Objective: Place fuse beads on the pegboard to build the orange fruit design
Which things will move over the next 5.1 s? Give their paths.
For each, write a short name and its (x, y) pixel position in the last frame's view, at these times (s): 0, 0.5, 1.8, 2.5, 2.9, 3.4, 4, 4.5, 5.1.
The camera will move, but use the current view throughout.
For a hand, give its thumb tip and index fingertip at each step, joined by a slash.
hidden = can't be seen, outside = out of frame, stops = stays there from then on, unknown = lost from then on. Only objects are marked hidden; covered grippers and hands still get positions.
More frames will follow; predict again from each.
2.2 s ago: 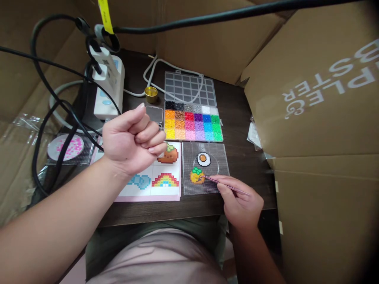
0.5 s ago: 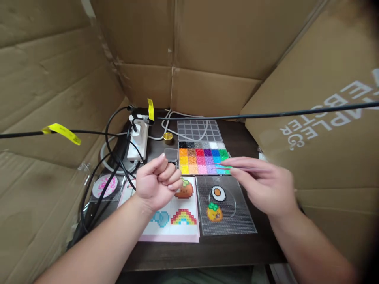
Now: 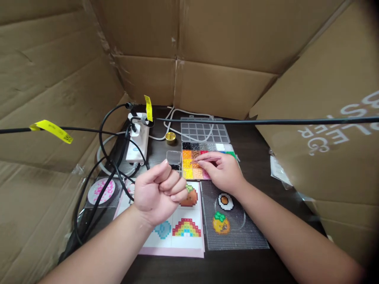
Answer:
pink tweezers: (206, 160) (206, 161) (207, 161) (306, 182) (267, 241) (261, 239) (260, 238) (261, 238) (265, 239)
left hand: (170, 161)/(156, 184) (168, 161)/(155, 185) (170, 162)/(156, 184) (171, 161)/(156, 184) (170, 158)/(157, 184) (171, 158)/(157, 185) (167, 155)/(157, 184) (166, 154)/(157, 183) (170, 158)/(157, 184)
right hand: (198, 161)/(195, 162) (198, 160)/(196, 162) (198, 161)/(195, 162) (279, 173)/(280, 171) (255, 235)/(250, 234) (249, 232)/(243, 230) (248, 231)/(242, 230) (248, 231)/(243, 230) (255, 233)/(249, 231)

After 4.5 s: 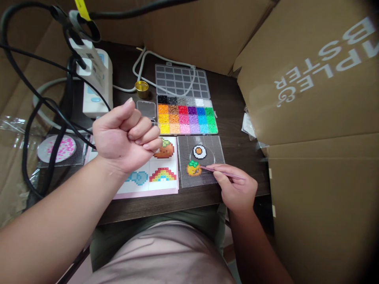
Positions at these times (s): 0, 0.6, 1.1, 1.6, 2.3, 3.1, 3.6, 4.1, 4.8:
pink tweezers: (223, 173) (226, 172) (205, 108) (181, 111) (181, 111) (227, 90) (238, 174) (225, 174) (223, 175)
left hand: (128, 95)/(121, 130) (134, 98)/(120, 131) (128, 101)/(115, 132) (130, 102)/(117, 132) (131, 104)/(119, 132) (132, 103)/(117, 130) (126, 95)/(117, 130) (129, 95)/(118, 130) (133, 99)/(119, 131)
right hand: (215, 170)/(210, 170) (219, 170)/(215, 169) (191, 108)/(186, 107) (172, 110)/(171, 113) (172, 111)/(170, 114) (216, 86)/(213, 85) (230, 171)/(228, 172) (216, 171)/(212, 171) (214, 172)/(209, 171)

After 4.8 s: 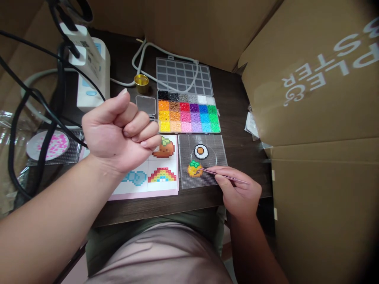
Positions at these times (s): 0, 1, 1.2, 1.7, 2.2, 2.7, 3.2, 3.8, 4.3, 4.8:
pink tweezers: (226, 177) (186, 98) (179, 106) (180, 107) (181, 109) (180, 111) (189, 99) (244, 171) (235, 175) (233, 175)
left hand: (132, 92)/(115, 128) (123, 93)/(111, 130) (130, 96)/(116, 133) (130, 96)/(118, 132) (130, 95)/(117, 132) (131, 96)/(118, 133) (131, 95)/(116, 131) (132, 99)/(112, 129) (131, 100)/(111, 131) (137, 101)/(115, 132)
right hand: (216, 174)/(211, 173) (176, 100)/(173, 102) (171, 107)/(165, 109) (174, 106)/(169, 108) (172, 109)/(170, 112) (172, 111)/(169, 114) (180, 98)/(177, 101) (235, 168)/(232, 170) (228, 173)/(225, 173) (228, 173)/(225, 174)

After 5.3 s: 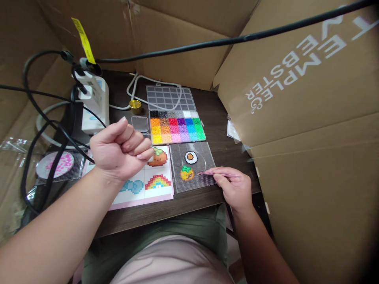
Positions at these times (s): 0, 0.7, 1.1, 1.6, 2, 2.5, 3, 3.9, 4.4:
pink tweezers: (219, 174) (215, 174) (214, 174) (215, 174) (215, 174) (214, 174) (215, 174) (214, 175) (222, 164)
left hand: (133, 121)/(117, 145) (133, 121)/(116, 146) (132, 117)/(116, 146) (131, 116)/(116, 146) (132, 116)/(116, 145) (130, 116)/(116, 145) (128, 115)/(116, 146) (123, 113)/(115, 145) (126, 118)/(113, 145)
right hand: (213, 173)/(211, 173) (207, 173)/(202, 172) (206, 173)/(203, 173) (206, 173)/(202, 173) (206, 173)/(202, 173) (207, 174)/(202, 173) (206, 173)/(203, 174) (206, 173)/(203, 174) (216, 164)/(214, 161)

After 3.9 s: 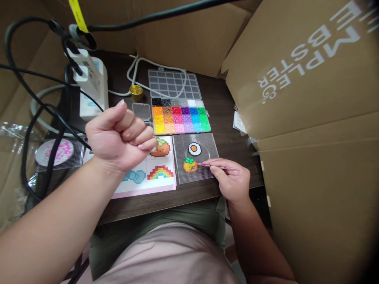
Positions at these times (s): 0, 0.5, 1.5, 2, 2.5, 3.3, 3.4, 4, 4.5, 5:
pink tweezers: (219, 167) (229, 157) (172, 112) (172, 113) (171, 113) (179, 101) (190, 97) (196, 125) (191, 118) (193, 114)
left hand: (122, 96)/(115, 133) (126, 102)/(113, 132) (137, 108)/(122, 136) (135, 106)/(121, 137) (137, 108)/(123, 137) (136, 109)/(122, 138) (136, 108)/(120, 138) (161, 126)/(167, 131) (162, 125)/(168, 133) (162, 124)/(172, 127)
right hand: (210, 166)/(207, 166) (223, 156)/(220, 153) (164, 112)/(160, 113) (165, 112)/(163, 115) (164, 113)/(162, 116) (172, 99)/(171, 103) (180, 94)/(177, 98) (177, 128)/(175, 126) (179, 118)/(176, 118) (184, 115)/(180, 113)

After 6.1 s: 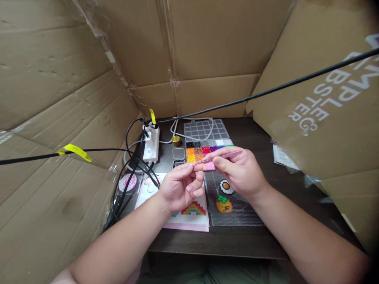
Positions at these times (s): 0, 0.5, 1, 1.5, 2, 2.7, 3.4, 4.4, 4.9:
pink tweezers: (217, 157) (216, 156) (287, 176) (263, 214) (258, 213) (256, 213) (255, 214) (250, 130) hidden
left hand: (194, 165)/(202, 168) (193, 165)/(202, 169) (190, 162)/(196, 165) (190, 162)/(193, 166) (193, 166)/(190, 172) (193, 168)/(189, 172) (192, 169)/(188, 172) (198, 189)/(177, 187) (177, 185)/(169, 179)
right hand: (209, 158)/(206, 157) (210, 158)/(208, 157) (265, 171)/(271, 171) (253, 210)/(248, 207) (246, 210)/(240, 207) (243, 210)/(238, 208) (243, 210)/(239, 208) (238, 130)/(235, 124) unknown

